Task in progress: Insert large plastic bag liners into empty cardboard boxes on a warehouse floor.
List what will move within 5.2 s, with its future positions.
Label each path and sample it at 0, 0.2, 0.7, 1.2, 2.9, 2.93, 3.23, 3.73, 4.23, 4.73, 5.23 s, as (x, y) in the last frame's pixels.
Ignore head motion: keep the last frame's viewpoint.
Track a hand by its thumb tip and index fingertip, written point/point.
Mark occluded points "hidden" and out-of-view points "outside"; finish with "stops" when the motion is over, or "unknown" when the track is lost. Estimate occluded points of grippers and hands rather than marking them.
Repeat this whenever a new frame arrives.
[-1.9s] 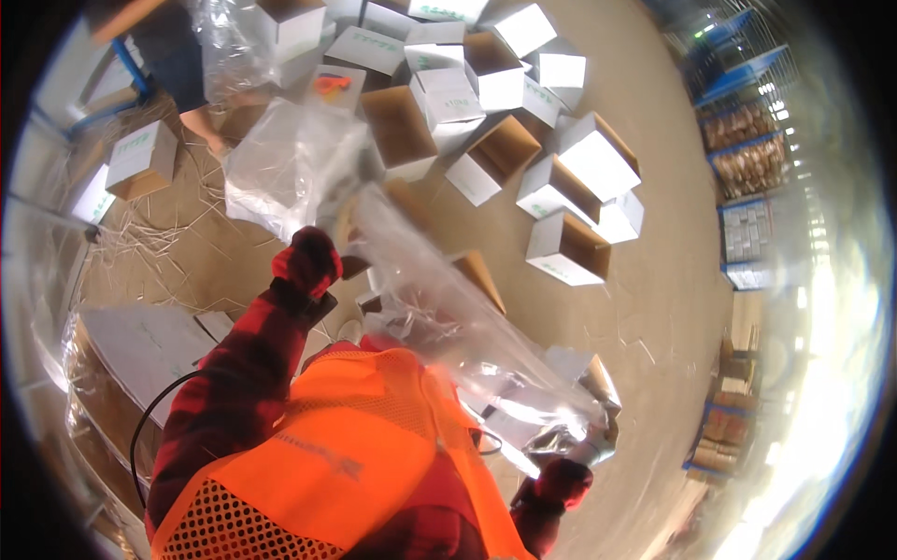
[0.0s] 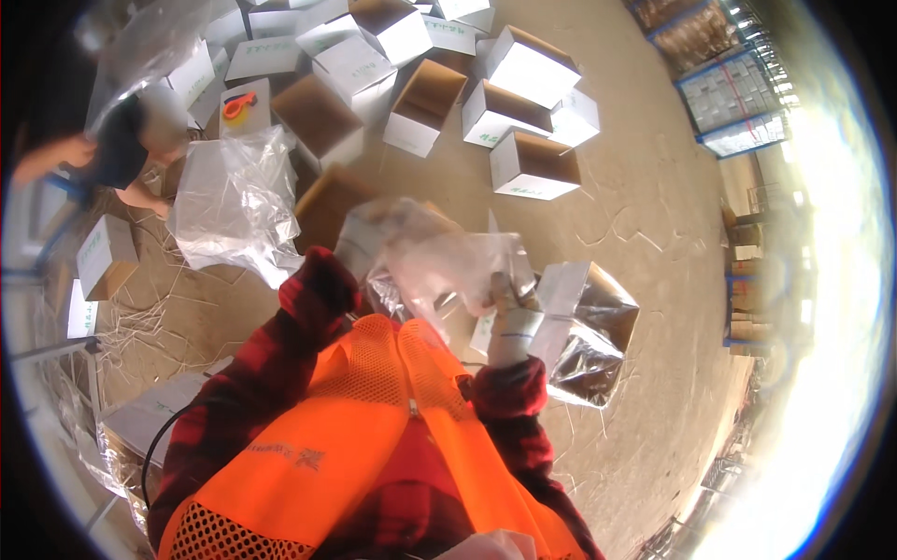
clear plastic bag liner: (437, 266) (422, 247) (381, 227) (351, 239) (318, 257) (315, 255) (311, 273) (377, 276) (390, 294) (417, 296) (397, 283)
left hand: (408, 222)/(410, 217) (358, 174)/(364, 171) (341, 177)/(351, 163) (345, 250)/(375, 207) (380, 282)/(387, 258) (378, 286)/(386, 260) (375, 306)/(381, 273) (399, 275)/(414, 265) (395, 277)/(407, 276) (421, 281)/(428, 277) (352, 236)/(359, 231)
right hand: (487, 276)/(488, 271) (497, 295)/(496, 293) (474, 301)/(496, 265) (398, 263)/(398, 246) (395, 272)/(388, 278) (394, 274)/(388, 279) (395, 294)/(392, 291) (459, 286)/(431, 275) (445, 301)/(446, 297) (477, 305)/(468, 303) (465, 287)/(462, 287)

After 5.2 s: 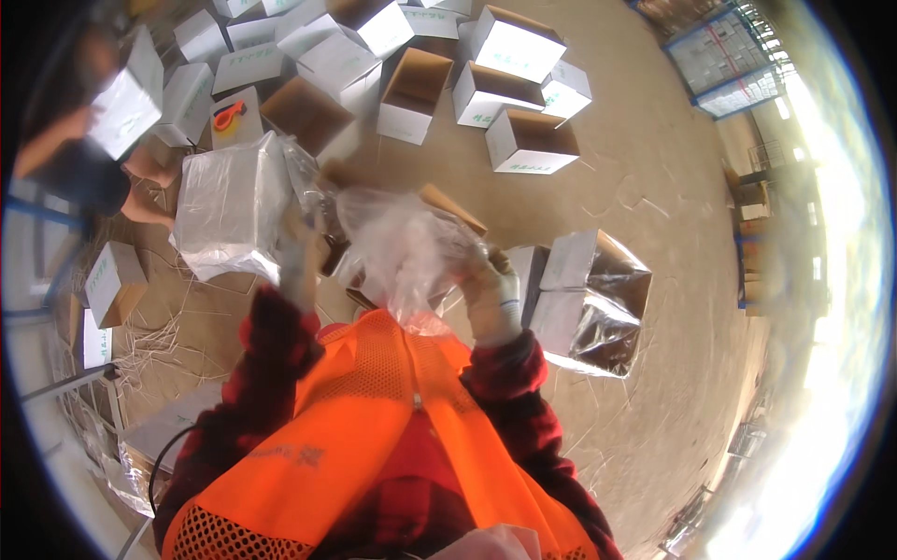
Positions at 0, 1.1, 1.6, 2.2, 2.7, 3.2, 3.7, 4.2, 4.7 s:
clear plastic bag liner: (399, 252) (449, 221) (444, 237) (416, 260) (421, 245) (420, 243) (442, 229) (407, 267) (407, 253)
left hand: (350, 211)/(357, 206) (349, 209)/(357, 201) (348, 237)/(349, 231) (365, 263)/(369, 262) (357, 178)/(355, 175) (345, 154)/(340, 149) (399, 152)/(392, 148) (348, 237)/(344, 236) (338, 270)/(337, 272)
right hand: (469, 249)/(466, 250) (486, 251)/(483, 244) (439, 221)/(436, 213) (407, 259)/(404, 250) (481, 297)/(479, 294) (471, 275)/(465, 277) (495, 255)/(490, 254) (429, 310)/(426, 314) (415, 310)/(411, 311)

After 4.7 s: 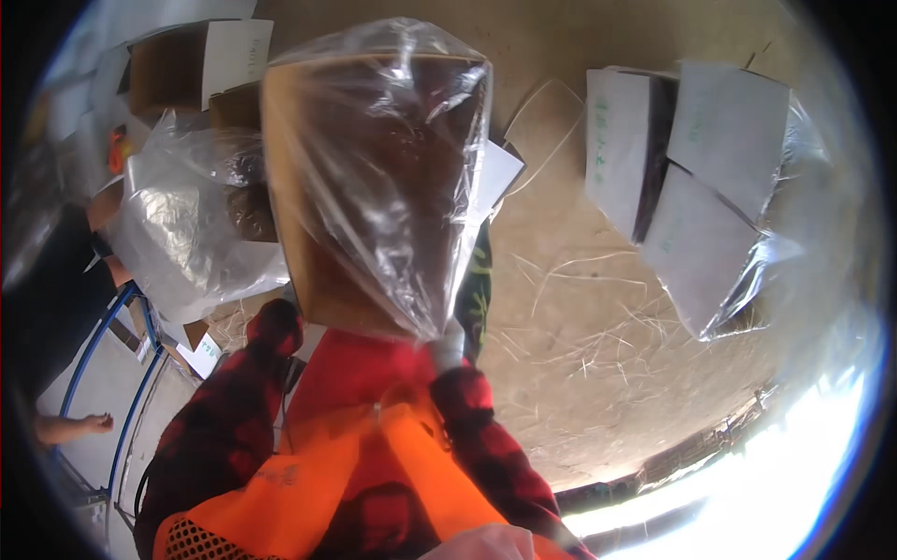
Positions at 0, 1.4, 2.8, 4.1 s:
clear plastic bag liner: (385, 182) (588, 184) (850, 227) (849, 268)
white cardboard box with green print: (378, 189) (630, 280) (836, 250) (822, 249)
white cardboard box with green print: (244, 147) (244, 147) (244, 147) (227, 181)
left hand: (286, 291)/(289, 287) (288, 374)/(305, 336) (362, 384)/(368, 375) (246, 293)/(256, 293)
right hand: (424, 312)/(420, 308) (683, 491)/(685, 473) unknown

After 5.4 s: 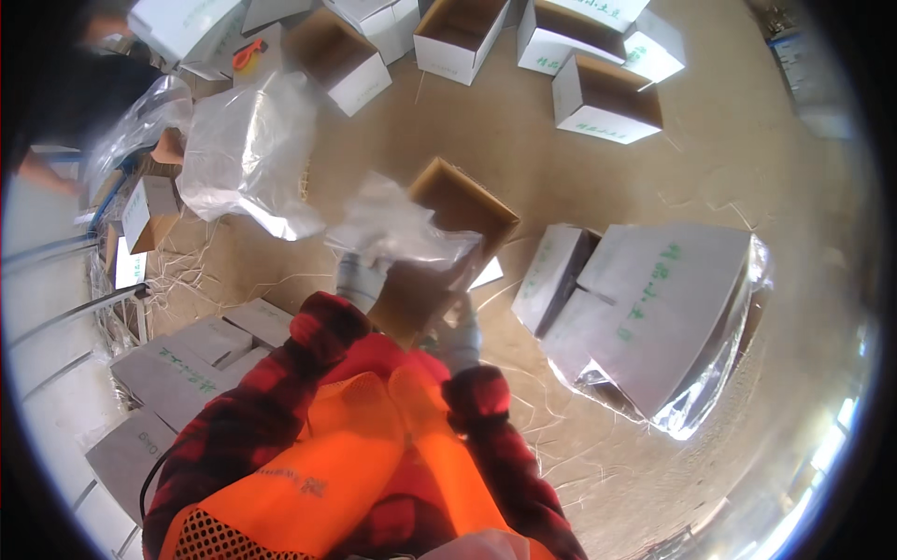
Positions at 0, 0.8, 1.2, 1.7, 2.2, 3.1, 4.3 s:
clear plastic bag liner: (397, 228) (210, 388) (257, 455) (288, 403) (288, 427) (250, 429) (201, 428)
left hand: (379, 252)/(380, 242) (171, 380)/(168, 260) (241, 475)/(276, 476) (297, 440)/(325, 459) (259, 381)/(296, 368) (327, 489)/(335, 480) (294, 485)/(307, 475)
right hand: (423, 317)/(448, 292) (287, 456)/(293, 437) (328, 519)/(393, 483) (408, 496)/(433, 452) (398, 489)/(400, 466) (336, 527)/(345, 510) outside/(281, 530)

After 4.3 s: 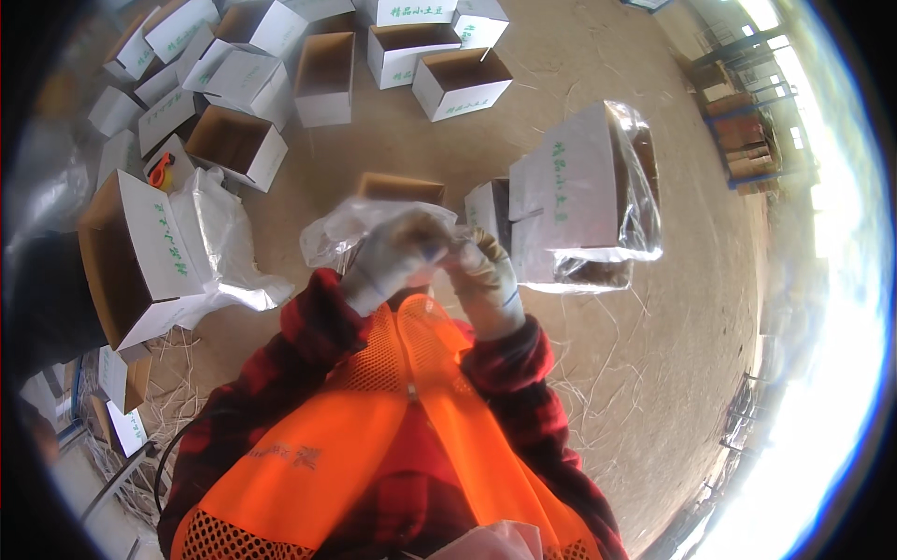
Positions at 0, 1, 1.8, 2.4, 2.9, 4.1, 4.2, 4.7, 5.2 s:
clear plastic bag liner: (371, 234) (374, 232) (378, 221) (446, 215) (520, 237) (462, 202) (468, 198) (430, 234) (433, 268)
left hand: (434, 245)/(436, 240) (432, 238)/(436, 232) (424, 237)/(430, 230) (327, 170)/(320, 101) (430, 219)/(436, 216) (401, 156)/(415, 155) (425, 219)/(434, 212) (429, 227)/(435, 204) (405, 272)/(433, 278)
right hand: (465, 247)/(448, 249) (460, 243)/(446, 243) (443, 238)/(437, 239) (595, 227)/(591, 214) (689, 218)/(681, 209) (434, 266)/(438, 236) (450, 239)/(448, 213) (364, 300)/(365, 270) (494, 247)/(463, 207)

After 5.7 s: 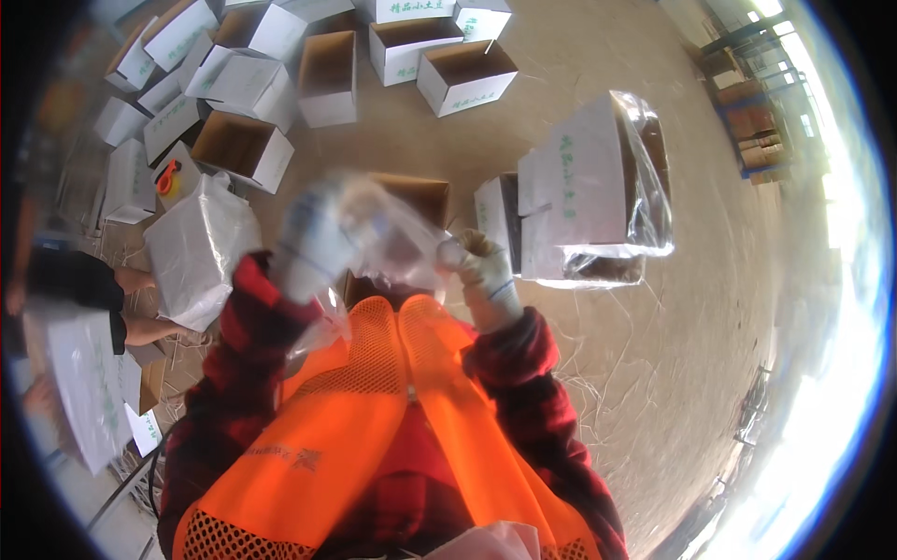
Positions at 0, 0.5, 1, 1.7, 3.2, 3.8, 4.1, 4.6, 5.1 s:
clear plastic bag liner: (381, 252) (368, 257) (376, 270) (411, 250) (400, 252) (410, 213) (411, 213) (391, 246) (394, 236)
left hand: (371, 215)/(373, 191) (415, 261)/(421, 251) (409, 260)/(418, 254) (394, 217)/(395, 200) (307, 252)/(310, 248) (311, 179)/(304, 186) (327, 202)/(324, 198) (353, 263)/(356, 263) (357, 277)/(356, 277)
right hand: (435, 250)/(440, 256) (429, 260)/(419, 267) (434, 266)/(426, 268) (452, 236)/(446, 239) (458, 310)/(457, 308) (483, 201)/(476, 203) (466, 192)/(462, 198) (425, 310)/(424, 312) (430, 287)/(431, 283)

